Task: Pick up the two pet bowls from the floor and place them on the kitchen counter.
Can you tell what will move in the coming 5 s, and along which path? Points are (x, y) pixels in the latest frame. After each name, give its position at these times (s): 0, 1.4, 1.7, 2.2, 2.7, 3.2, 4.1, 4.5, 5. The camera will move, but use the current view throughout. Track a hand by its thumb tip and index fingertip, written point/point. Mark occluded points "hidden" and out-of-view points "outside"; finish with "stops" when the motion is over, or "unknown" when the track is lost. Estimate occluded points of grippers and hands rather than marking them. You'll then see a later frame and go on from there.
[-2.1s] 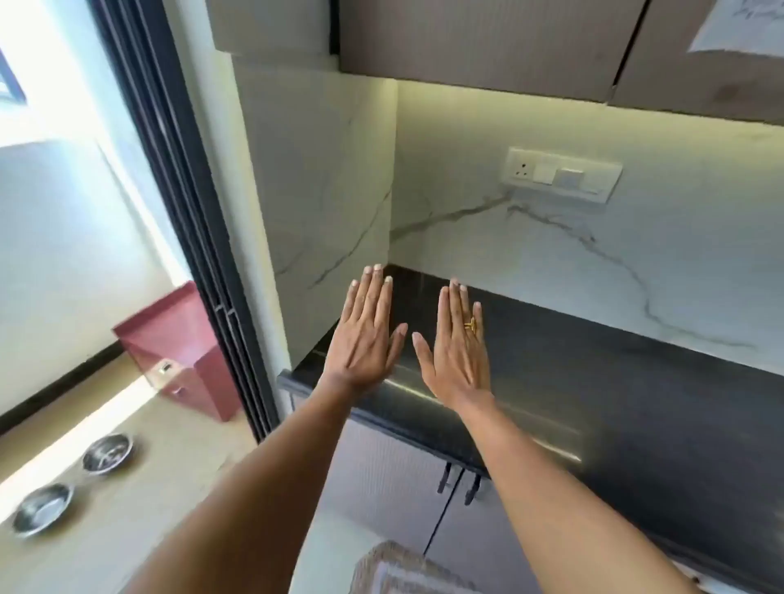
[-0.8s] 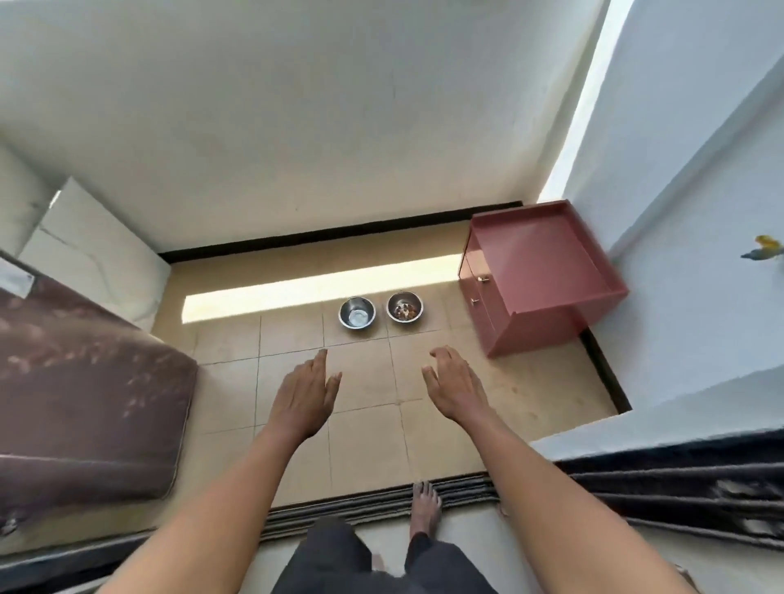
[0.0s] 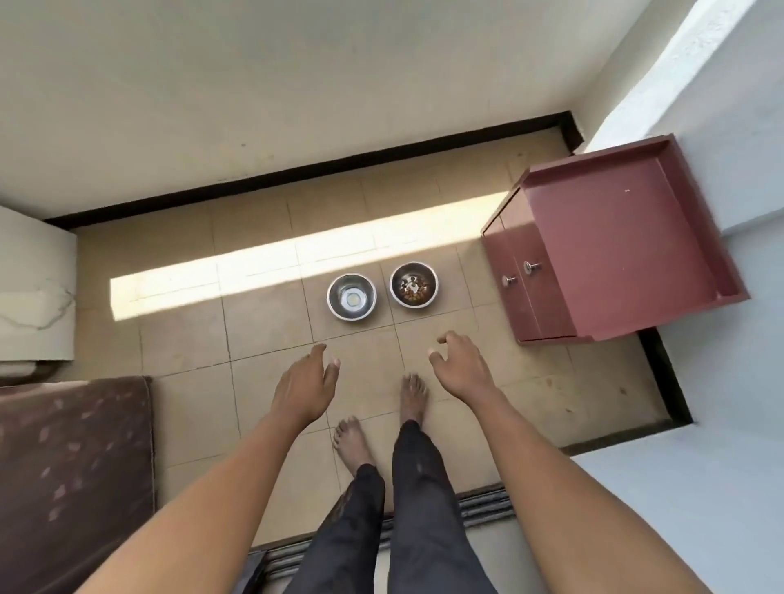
steel water bowl: (352, 298) (368, 275) (390, 232) (432, 248) (534, 461) outside hidden hidden hidden
steel bowl with kibble: (414, 285) (438, 277) (493, 257) (540, 339) outside outside hidden hidden hidden
left hand: (334, 360)/(322, 347) (356, 301)/(360, 300) (362, 263)/(367, 262) (382, 249)/(386, 260) (474, 404)/(467, 419) outside outside outside outside
right hand: (431, 353)/(439, 345) (451, 301)/(450, 304) (508, 287)/(504, 290) (529, 387)/(520, 387) outside outside unknown

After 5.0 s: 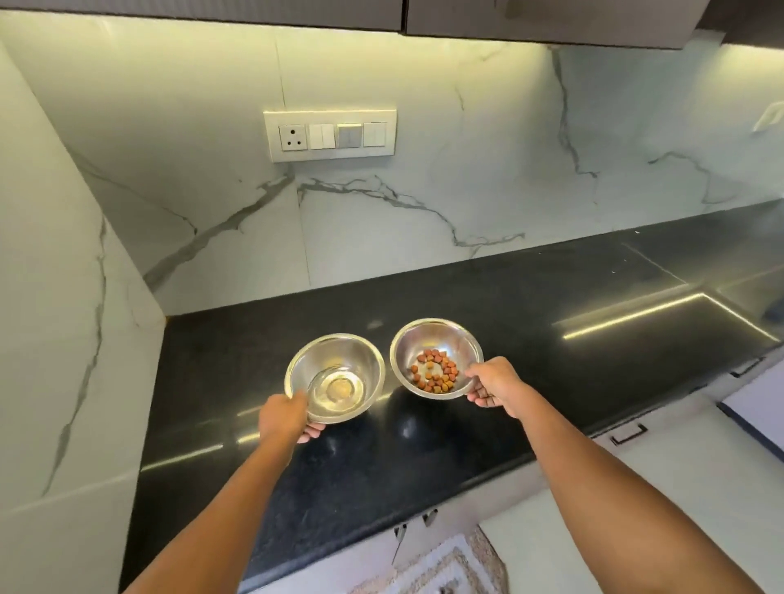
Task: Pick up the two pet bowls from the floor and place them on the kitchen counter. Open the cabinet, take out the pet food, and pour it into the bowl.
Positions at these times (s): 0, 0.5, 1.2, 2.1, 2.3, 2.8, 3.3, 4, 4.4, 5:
steel water bowl: (334, 378) (350, 373) (354, 383) (375, 381) stops
brown cabinet door with instruction sheet: (551, 22) (551, 22) (551, 22) (551, 22) (551, 22) outside outside outside outside outside
left hand: (297, 400)/(315, 418) (307, 408)/(327, 420) (312, 413)/(329, 427) (349, 221)/(340, 212) (371, 131)/(367, 99) (379, 57)/outside (376, 46)/outside outside outside outside
right hand: (470, 375)/(469, 387) (467, 351)/(469, 358) (473, 359)/(474, 367) (447, 198)/(444, 207) (453, 93)/(436, 133) (445, 11)/(437, 16) (476, 17)/(472, 29) outside outside outside

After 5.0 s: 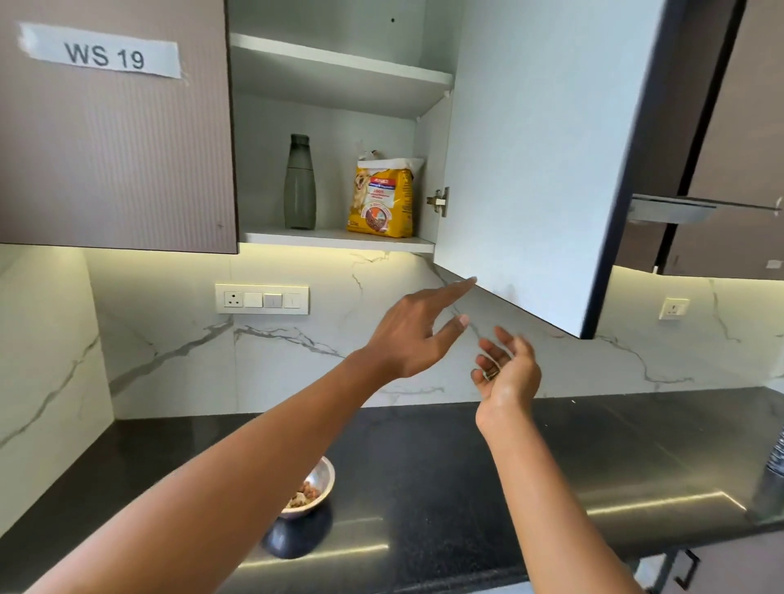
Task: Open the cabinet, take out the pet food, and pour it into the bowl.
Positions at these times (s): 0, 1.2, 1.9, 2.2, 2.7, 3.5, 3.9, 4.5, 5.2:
yellow pet food bag: (382, 197) (380, 200) (383, 201) (383, 202) (382, 201) (322, 370) (262, 463) (263, 500) (219, 517)
left hand: (465, 312)/(472, 276) (336, 217)/(336, 209) (343, 223)/(338, 217) (342, 224)/(337, 219) (341, 218)/(339, 216) (300, 350)/(304, 316) (246, 451)/(239, 410) (247, 476)/(247, 442) (231, 466)/(239, 453)
right hand: (517, 339)/(490, 331) (373, 192)/(387, 189) (369, 197)/(387, 198) (369, 197)/(383, 199) (376, 191)/(390, 196) (332, 362)/(337, 350) (268, 453)/(273, 441) (276, 474)/(282, 460) (251, 480)/(255, 489)

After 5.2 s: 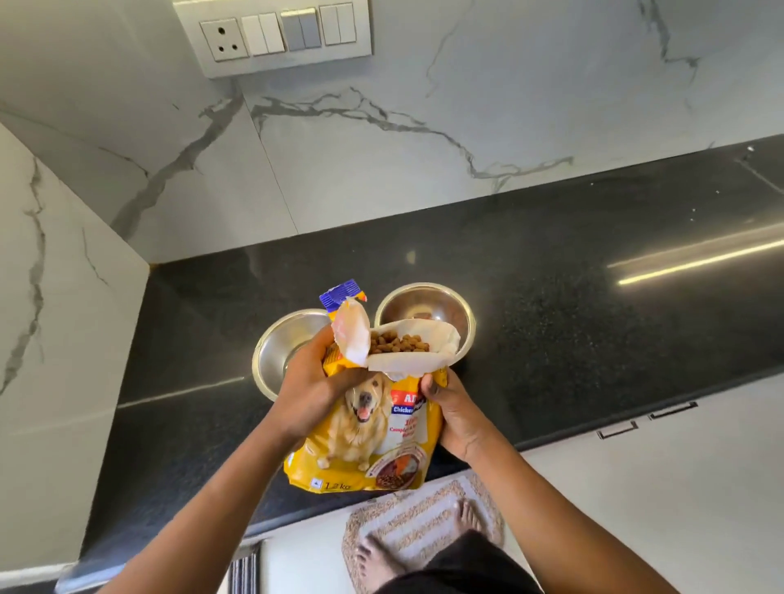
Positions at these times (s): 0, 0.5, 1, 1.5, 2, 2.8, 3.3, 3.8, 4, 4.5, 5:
yellow pet food bag: (368, 410) (365, 402) (368, 398) (368, 399) (363, 405) (342, 393) (336, 392) (340, 393) (340, 391) (339, 384) (337, 382)
left hand: (373, 365)/(365, 333) (386, 344)/(378, 320) (394, 335)/(383, 314) (392, 332)/(381, 311) (381, 336)/(376, 317) (367, 321)/(365, 307) (365, 322)/(367, 306) (372, 318)/(371, 299) (374, 319)/(373, 300) (374, 312)/(372, 295) (366, 304)/(367, 296)
right hand: (408, 378)/(390, 358) (408, 363)/(388, 353) (413, 354)/(387, 350) (416, 356)/(386, 351) (415, 361)/(387, 356) (388, 351)/(362, 355) (385, 355)/(364, 354) (395, 354)/(372, 352) (393, 354)/(371, 353) (394, 351)/(372, 351) (390, 340)/(371, 346)

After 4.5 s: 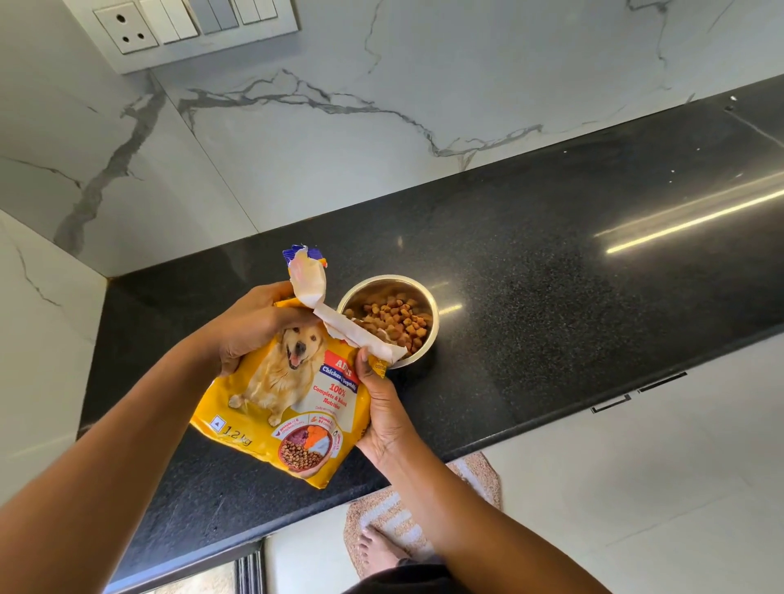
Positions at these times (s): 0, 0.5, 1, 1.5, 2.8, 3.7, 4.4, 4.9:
yellow pet food bag: (289, 394) (287, 392) (293, 386) (292, 395) (289, 405) (312, 362) (362, 43) hidden
left hand: (317, 316)/(318, 297) (307, 308)/(312, 298) (309, 299)/(315, 294) (305, 310)/(312, 302) (298, 320)/(304, 313) (264, 307)/(274, 276) outside unknown
right hand: (346, 354)/(331, 353) (342, 343)/(329, 348) (353, 338)/(335, 343) (346, 342)/(333, 345) (343, 349)/(331, 353) (344, 310)/(347, 297) outside unknown

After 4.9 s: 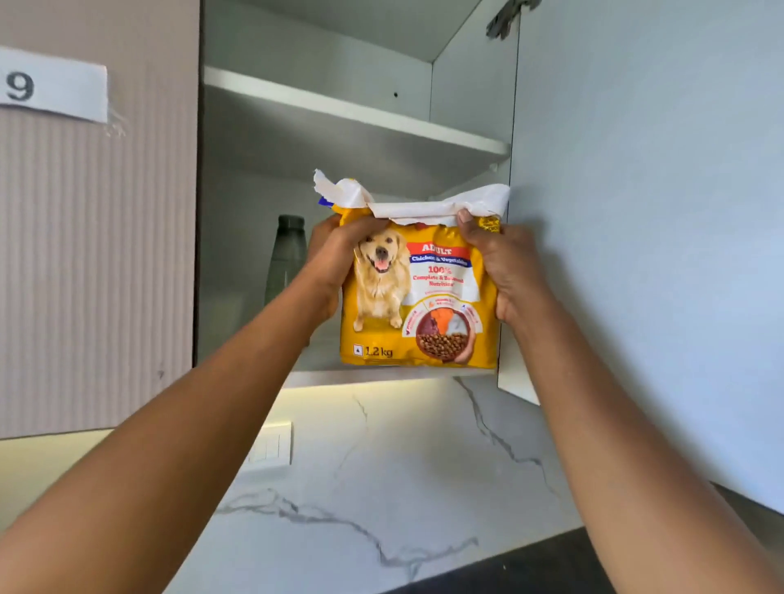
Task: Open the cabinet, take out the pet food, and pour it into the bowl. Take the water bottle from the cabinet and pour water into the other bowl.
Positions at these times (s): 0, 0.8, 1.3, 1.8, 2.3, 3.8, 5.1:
yellow pet food bag: (419, 282) (396, 296) (399, 291) (389, 305) stops
left hand: (387, 223)/(382, 224) (403, 318)/(380, 304) (396, 314)/(386, 298) (276, 506)/(292, 495) outside outside (249, 474)/(253, 477)
right hand: (449, 214)/(451, 231) (419, 250)/(428, 269) (413, 289)/(427, 281) (373, 478)/(375, 466) outside outside (288, 452)/(283, 439)

